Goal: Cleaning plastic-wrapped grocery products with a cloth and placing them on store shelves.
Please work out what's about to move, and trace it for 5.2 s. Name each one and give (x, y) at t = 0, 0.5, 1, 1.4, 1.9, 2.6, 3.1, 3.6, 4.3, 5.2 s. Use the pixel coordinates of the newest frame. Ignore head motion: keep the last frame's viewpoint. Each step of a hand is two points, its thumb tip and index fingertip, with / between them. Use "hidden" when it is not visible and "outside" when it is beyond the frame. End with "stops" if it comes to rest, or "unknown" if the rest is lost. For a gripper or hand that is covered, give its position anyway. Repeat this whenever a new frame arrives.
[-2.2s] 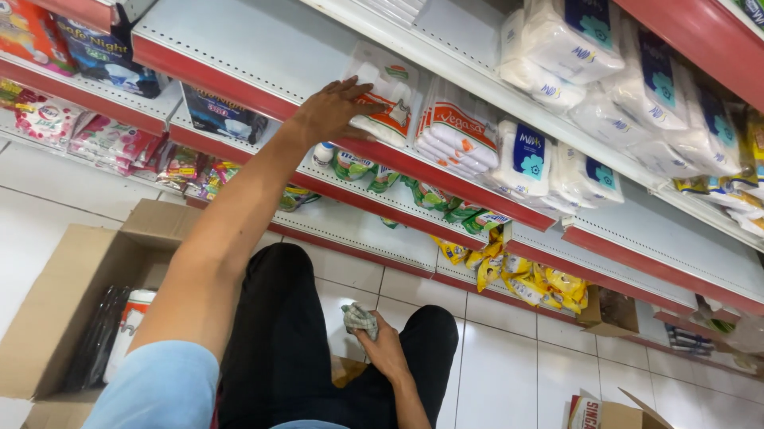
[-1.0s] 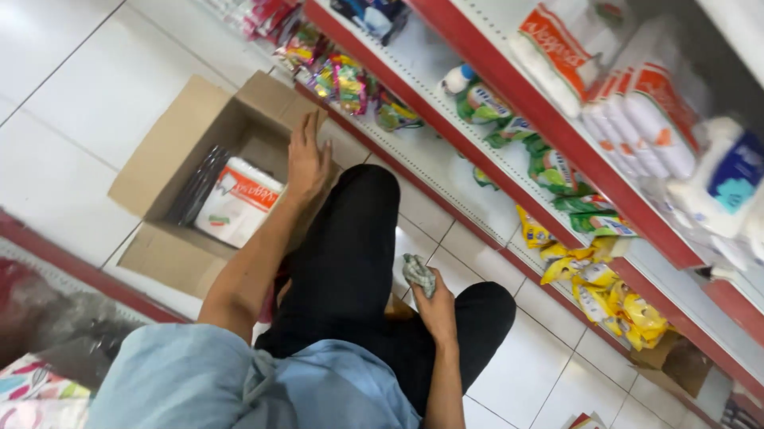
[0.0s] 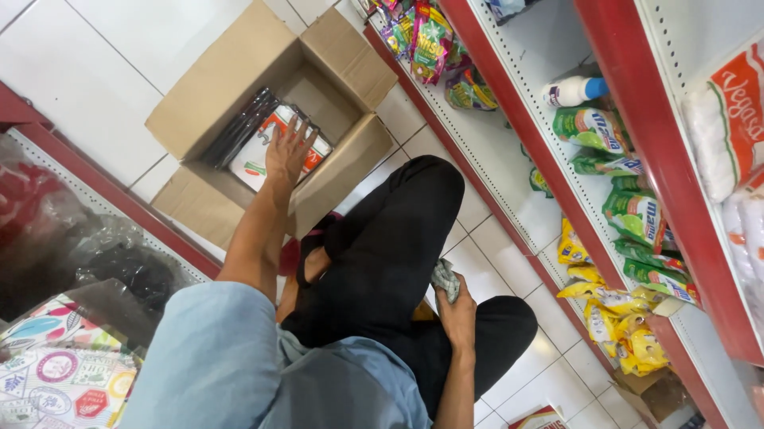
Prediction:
green checked cloth: (445, 280) (450, 283) (464, 284) (599, 377) (513, 299) (541, 278) (546, 279) (448, 298) (453, 302) (514, 325)
white and orange Vegasa pack: (277, 150) (283, 161) (414, 172) (616, 380) (520, 324) (500, 332) (507, 338) (526, 307) (529, 299) (524, 292)
left hand: (302, 150)/(318, 126) (283, 151)/(280, 151) (356, 160)/(357, 144) (530, 328)/(537, 304) (480, 252)/(495, 286) (478, 264)/(490, 294) (486, 269)/(497, 300) (476, 247)/(495, 255) (478, 227)/(503, 263) (471, 226)/(503, 248)
right hand: (439, 286)/(451, 272) (445, 290)/(454, 273) (464, 295)/(478, 281) (599, 378)/(604, 364) (481, 308)/(532, 292) (507, 289)/(557, 272) (513, 290)/(563, 272) (424, 325)/(451, 292) (429, 321)/(458, 294) (474, 324)/(523, 314)

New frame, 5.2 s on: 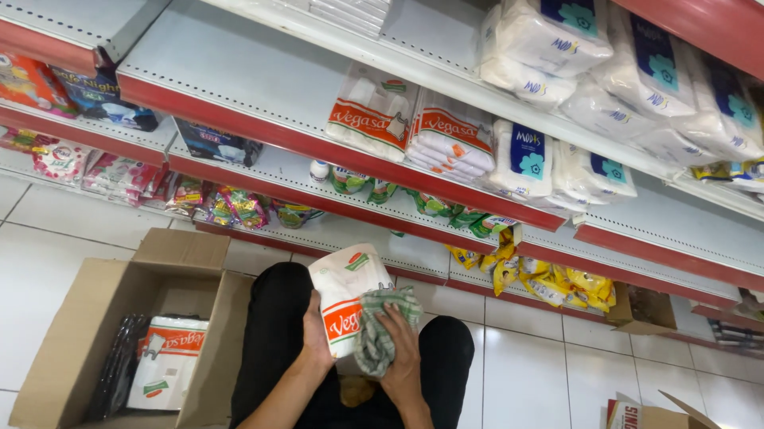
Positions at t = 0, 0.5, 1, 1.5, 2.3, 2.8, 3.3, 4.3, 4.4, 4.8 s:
green checked cloth: (383, 327) (425, 299) (372, 320) (395, 327) (343, 357) (364, 370) (438, 349) (325, 364) (340, 363) (350, 359)
white and orange Vegasa pack: (352, 300) (385, 349) (385, 331) (362, 316) (385, 335) (366, 314) (380, 324) (361, 308) (346, 304) (343, 292)
left hand: (315, 289)/(355, 283) (361, 314)/(396, 330) (354, 315)/(385, 327) (329, 288)/(368, 295) (342, 325)/(366, 330) (332, 291)/(366, 300) (368, 312)/(371, 313) (329, 343)/(352, 329) (334, 305)/(357, 303) (330, 280)/(365, 271)
right hand: (362, 351)/(376, 314) (412, 311)/(430, 287) (357, 354)/(373, 303) (375, 352)/(393, 312) (340, 403)/(335, 355) (359, 414)/(355, 364) (424, 364)/(422, 343) (319, 399)/(313, 362) (327, 394)/(328, 358) (336, 385)/(341, 347)

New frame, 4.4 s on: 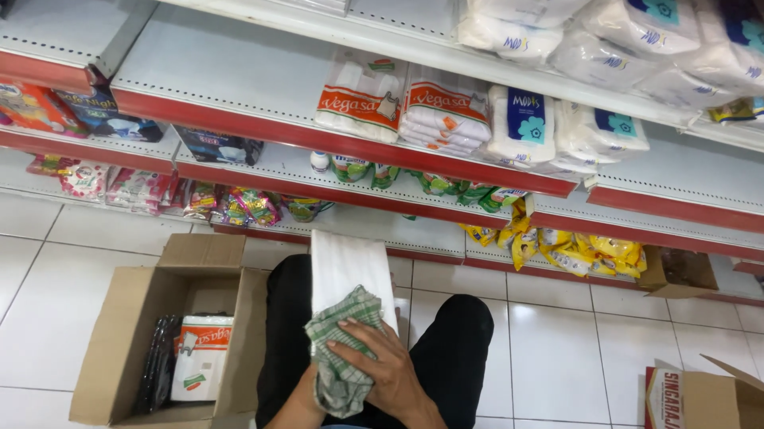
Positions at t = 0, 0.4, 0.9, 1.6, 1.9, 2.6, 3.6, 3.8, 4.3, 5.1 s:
green checked cloth: (343, 350) (352, 346) (387, 320) (435, 276) (425, 281) (346, 336) (332, 340) (356, 306) (381, 303) (445, 297)
white and orange Vegasa pack: (352, 292) (343, 281) (361, 290) (380, 330) (380, 331) (375, 295) (390, 302) (387, 324) (366, 318) (331, 266)
left hand: (340, 294)/(363, 290) (329, 270)/(364, 258) (339, 300)/(366, 289) (378, 309)/(396, 297) (388, 316)/(403, 302) (347, 345)/(361, 315) (348, 349)/(394, 343) (363, 345)/(393, 340) (348, 309)/(381, 304) (323, 272)/(360, 257)
right hand: (333, 381)/(329, 347) (341, 372)/(341, 335) (362, 345)/(378, 304) (420, 292)/(441, 261) (400, 298)/(427, 261) (340, 374)/(333, 329) (329, 383)/(318, 340) (356, 342)/(344, 298) (364, 335)/(373, 287) (453, 295)/(448, 286)

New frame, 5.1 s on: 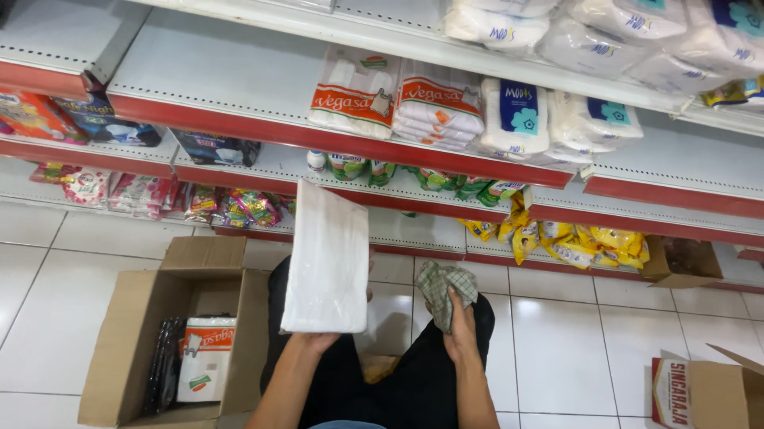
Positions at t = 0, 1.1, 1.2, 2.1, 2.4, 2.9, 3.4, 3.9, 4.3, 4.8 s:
green checked cloth: (444, 290) (440, 293) (439, 293) (427, 292) (426, 291) (422, 290) (418, 291) (413, 295) (412, 297) (408, 299)
white and orange Vegasa pack: (327, 259) (344, 159) (329, 138) (340, 92) (354, 92) (363, 98) (364, 100) (368, 97) (366, 95) (366, 91)
left hand: (319, 264)/(356, 249) (301, 173)/(294, 165) (290, 147)/(287, 139) (313, 70)/(304, 71) (332, 71)/(313, 54) (348, 86)/(323, 62) (345, 84)/(323, 62) (347, 82)/(323, 62) (337, 77)/(324, 67) (340, 86)/(322, 70)
right hand: (452, 287)/(447, 279) (445, 290)/(439, 283) (442, 290)/(437, 284) (427, 291)/(428, 290) (426, 292)/(425, 289) (420, 296)/(421, 292) (414, 299)/(420, 291) (408, 301)/(417, 288) (406, 304)/(417, 289) (401, 306)/(415, 291)

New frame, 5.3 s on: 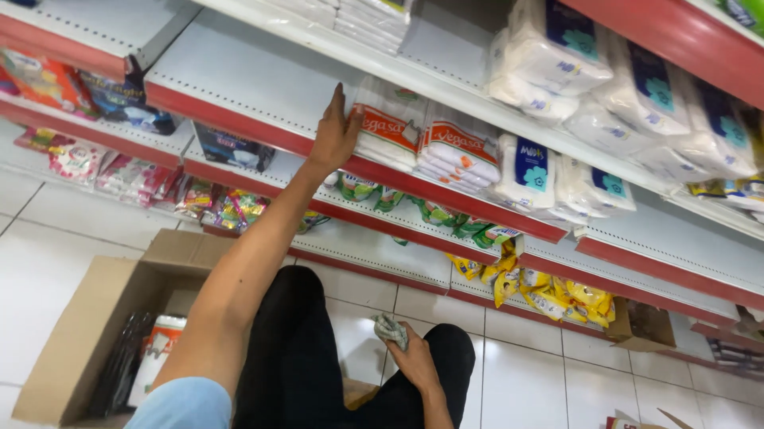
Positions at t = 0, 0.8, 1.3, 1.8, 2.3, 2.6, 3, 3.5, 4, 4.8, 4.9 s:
green checked cloth: (390, 331) (372, 342) (367, 338) (361, 335) (362, 334) (359, 333) (360, 330) (366, 335) (391, 322) (451, 327) (451, 326)
white and orange Vegasa pack: (159, 355) (161, 368) (160, 357) (153, 349) (164, 354) (157, 363) (144, 386) (173, 329) (350, 269) (406, 310) (406, 315)
left hand: (361, 108)/(336, 83) (173, 360)/(158, 350) (187, 371)/(164, 352) (194, 334)/(193, 305) (180, 341)/(185, 327) (162, 370)/(167, 343) (155, 388)/(155, 376) (150, 353)/(136, 349) (302, 285)/(308, 279) (370, 373)/(373, 345) (369, 369)/(373, 345)
right hand: (387, 339)/(396, 322) (367, 349)/(374, 333) (365, 346)/(371, 327) (360, 343)/(366, 325) (361, 342)/(366, 323) (359, 341)/(363, 323) (359, 339)/(364, 322) (366, 345)/(370, 325) (397, 325)/(397, 319) (432, 327)/(417, 318) (434, 329)/(416, 319)

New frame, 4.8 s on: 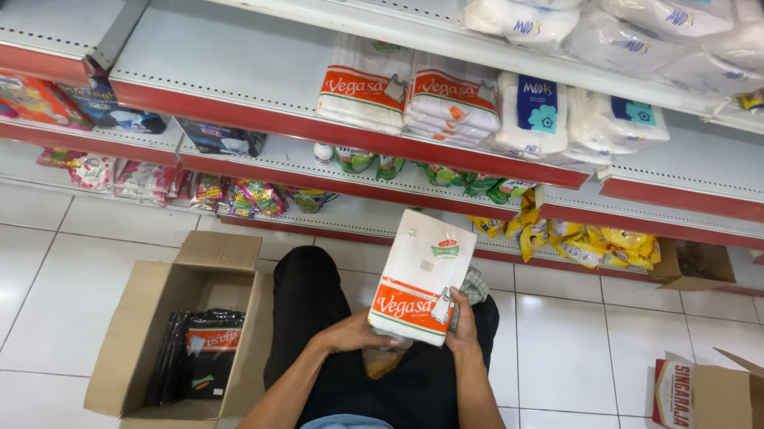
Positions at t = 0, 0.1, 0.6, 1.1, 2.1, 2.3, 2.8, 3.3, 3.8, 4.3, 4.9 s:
green checked cloth: (473, 287) (473, 286) (437, 281) (361, 307) (371, 305) (357, 311) (354, 314) (337, 322) (328, 324) (324, 332) (338, 306)
white and orange Vegasa pack: (421, 278) (423, 282) (374, 274) (351, 269) (346, 267) (345, 267) (365, 267) (359, 262) (371, 267) (375, 271) (385, 275)
left hand: (394, 340)/(396, 312) (394, 335)/(397, 312) (362, 278)/(390, 282) (344, 272)/(366, 267) (337, 269)/(364, 266) (342, 270)/(368, 267) (361, 275)/(387, 271) (351, 280)/(376, 272) (349, 284)/(377, 276) (333, 301)/(355, 282) (349, 294)/(368, 284)
right hand: (453, 289)/(438, 281) (456, 291)/(437, 283) (421, 282)/(423, 272) (360, 335)/(357, 293) (372, 330)/(367, 291) (361, 336)/(354, 298) (354, 335)/(348, 300) (342, 353)/(330, 313) (333, 351)/(321, 315) (325, 362)/(314, 328) (334, 328)/(333, 297)

